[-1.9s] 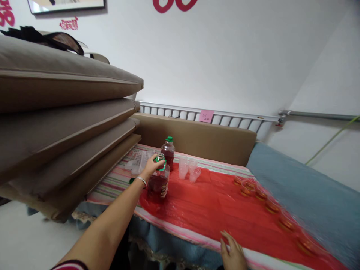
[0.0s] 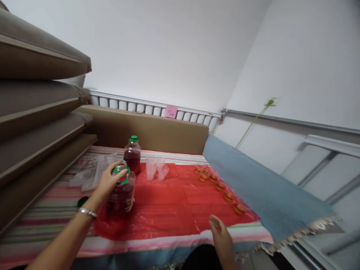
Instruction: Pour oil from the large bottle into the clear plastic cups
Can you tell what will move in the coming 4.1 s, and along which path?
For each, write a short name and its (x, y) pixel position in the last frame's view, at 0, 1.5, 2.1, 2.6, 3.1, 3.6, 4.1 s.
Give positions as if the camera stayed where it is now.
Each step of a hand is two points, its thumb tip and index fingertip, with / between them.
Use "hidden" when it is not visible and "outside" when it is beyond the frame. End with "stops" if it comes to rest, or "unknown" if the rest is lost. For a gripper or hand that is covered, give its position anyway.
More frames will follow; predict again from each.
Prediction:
clear plastic cup: (204, 176) hidden (150, 156) (139, 154) (138, 153) (136, 155) (132, 156)

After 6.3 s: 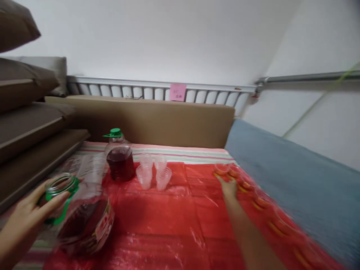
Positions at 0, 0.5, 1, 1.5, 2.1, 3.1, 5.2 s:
open large oil bottle with green handle: (83, 219) (78, 222) (70, 226) (38, 252) (39, 251) (41, 250) hidden
clear plastic cup: (221, 172) (221, 171) (190, 170) (105, 166) (70, 170) (62, 167) hidden
right hand: (222, 174)/(226, 174) (213, 168)/(226, 170) unknown

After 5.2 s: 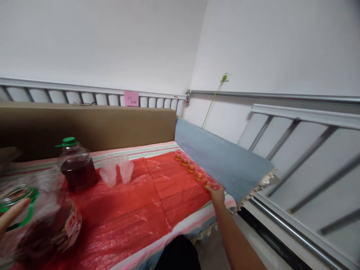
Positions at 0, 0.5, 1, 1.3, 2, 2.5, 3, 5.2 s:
open large oil bottle with green handle: hidden (35, 235) (12, 254) (16, 251) (15, 252) (16, 250) (17, 249) hidden
clear plastic cup: hidden (211, 186) (164, 177) (109, 166) (45, 176) (42, 175) (34, 172) (114, 192)

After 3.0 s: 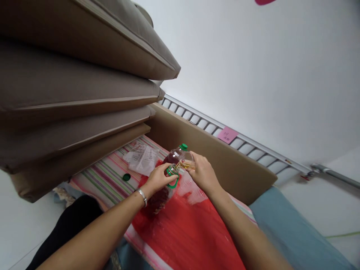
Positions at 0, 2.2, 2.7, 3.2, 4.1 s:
open large oil bottle with green handle: (162, 193) hidden (170, 193) (167, 193) (162, 193)
clear plastic cup: (187, 161) (186, 200) (186, 200) (186, 200) hidden
clear plastic cup: hidden outside hidden hidden (188, 164)
right hand: (191, 167)/(188, 153) outside unknown

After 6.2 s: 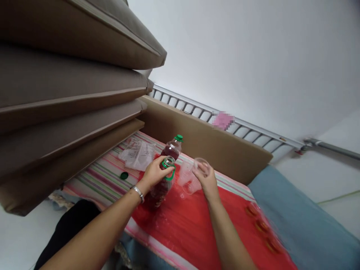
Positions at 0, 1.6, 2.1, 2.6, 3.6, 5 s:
open large oil bottle with green handle: (161, 185) hidden (169, 184) (163, 186) (159, 186) (160, 185)
clear plastic cup: (273, 244) hidden hidden (251, 188) (184, 156) (183, 152)

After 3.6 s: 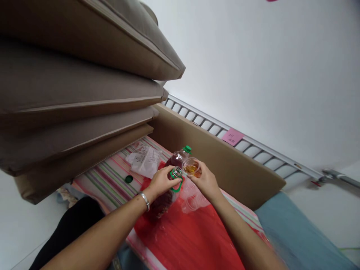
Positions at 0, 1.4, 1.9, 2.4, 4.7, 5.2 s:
clear plastic cup: (192, 169) (190, 164) (187, 165) (205, 199) hidden hidden
clear plastic cup: (269, 260) (269, 260) (269, 260) (269, 260) hidden (200, 173)
right hand: (189, 175)/(192, 160) (196, 169)/(192, 155) (190, 170)/(187, 156) (198, 196)/(205, 196) unknown

